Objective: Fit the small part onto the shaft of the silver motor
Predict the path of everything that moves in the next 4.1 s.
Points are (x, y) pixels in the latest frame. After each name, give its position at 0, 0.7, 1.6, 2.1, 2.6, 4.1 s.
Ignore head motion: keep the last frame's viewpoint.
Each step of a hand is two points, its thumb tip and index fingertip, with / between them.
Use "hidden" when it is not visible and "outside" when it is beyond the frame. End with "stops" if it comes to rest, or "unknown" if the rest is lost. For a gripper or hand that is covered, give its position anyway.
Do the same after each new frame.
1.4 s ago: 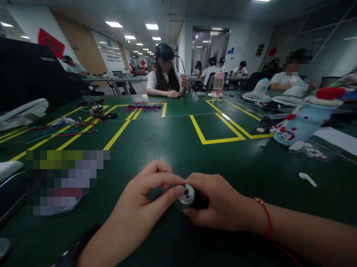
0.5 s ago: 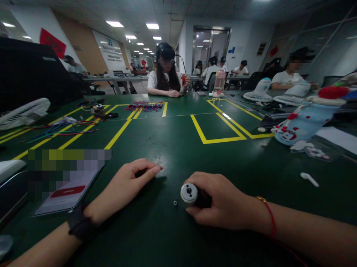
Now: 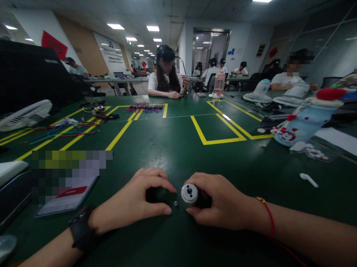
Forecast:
small metal pinion gear: (176, 203) (188, 188) (188, 189) (188, 190) (177, 201) (181, 183)
left hand: (172, 210)/(176, 194) (185, 189)/(196, 184) (159, 163)/(162, 164) (187, 193)/(193, 190) (175, 203)/(180, 203) (177, 184)/(181, 184)

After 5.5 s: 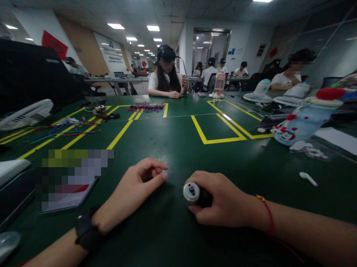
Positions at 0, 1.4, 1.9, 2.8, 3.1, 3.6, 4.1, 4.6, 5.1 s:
left hand: (168, 175)/(168, 170) (168, 178)/(174, 179) (151, 157)/(155, 158) (188, 188)/(195, 187) (183, 185)/(189, 173) (150, 157)/(153, 156) (152, 159)/(155, 157) (155, 160)/(157, 158) (155, 161)/(158, 159)

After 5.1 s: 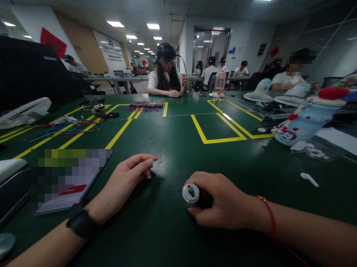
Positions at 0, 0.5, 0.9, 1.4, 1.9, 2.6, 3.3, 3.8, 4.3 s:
small metal pinion gear: (190, 190) (190, 186) (177, 202) (177, 204) (177, 204) (178, 202) (189, 190) stops
left hand: (155, 160)/(158, 159) (185, 187)/(193, 188) (175, 204)/(180, 205) (176, 203)/(183, 199) (144, 152)/(148, 154) (176, 203)/(180, 201) (169, 171)/(173, 168) (148, 154)/(151, 156) (184, 191)/(193, 185)

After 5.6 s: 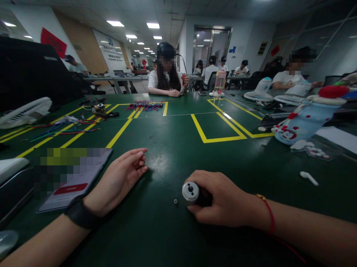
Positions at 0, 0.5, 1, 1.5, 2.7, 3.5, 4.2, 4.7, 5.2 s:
small metal pinion gear: (176, 201) (175, 201) (187, 185) (189, 187) (189, 187) (177, 201) (176, 203) (182, 194) (188, 186)
left hand: (144, 155)/(147, 149) (175, 207)/(178, 200) (184, 186)/(191, 188) (187, 187)/(194, 188) (185, 193)/(193, 183) (176, 205)/(181, 206) (146, 155)/(149, 154) (177, 195)/(180, 196) (187, 188)/(194, 183)

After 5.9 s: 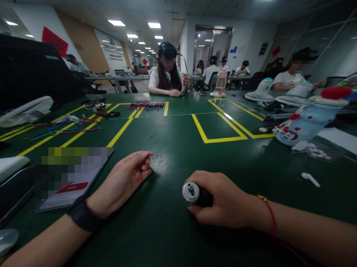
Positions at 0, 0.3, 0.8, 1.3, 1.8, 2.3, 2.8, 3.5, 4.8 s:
small metal pinion gear: (190, 188) (190, 188) (179, 190) (178, 202) (178, 201) (178, 201) (190, 187) (190, 188) (176, 200)
left hand: (150, 155)/(154, 155) (178, 196)/(184, 173) (177, 189)/(183, 191) (172, 203)/(179, 202) (159, 163)/(162, 163) (173, 205)/(178, 190) (185, 187)/(191, 187) (148, 152)/(152, 154) (175, 201)/(179, 203)

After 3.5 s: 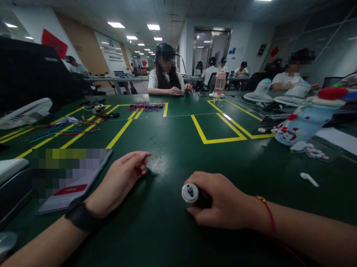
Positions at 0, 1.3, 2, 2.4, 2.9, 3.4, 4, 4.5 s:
small metal pinion gear: (190, 189) (176, 201) (175, 203) (175, 203) (178, 180) (190, 188) stops
left hand: (147, 153)/(152, 155) (175, 202)/(179, 204) (148, 156)/(149, 155) (165, 176)/(165, 173) (177, 181)/(180, 181) (186, 192)/(195, 189) (147, 154)/(151, 154) (188, 191)/(193, 183)

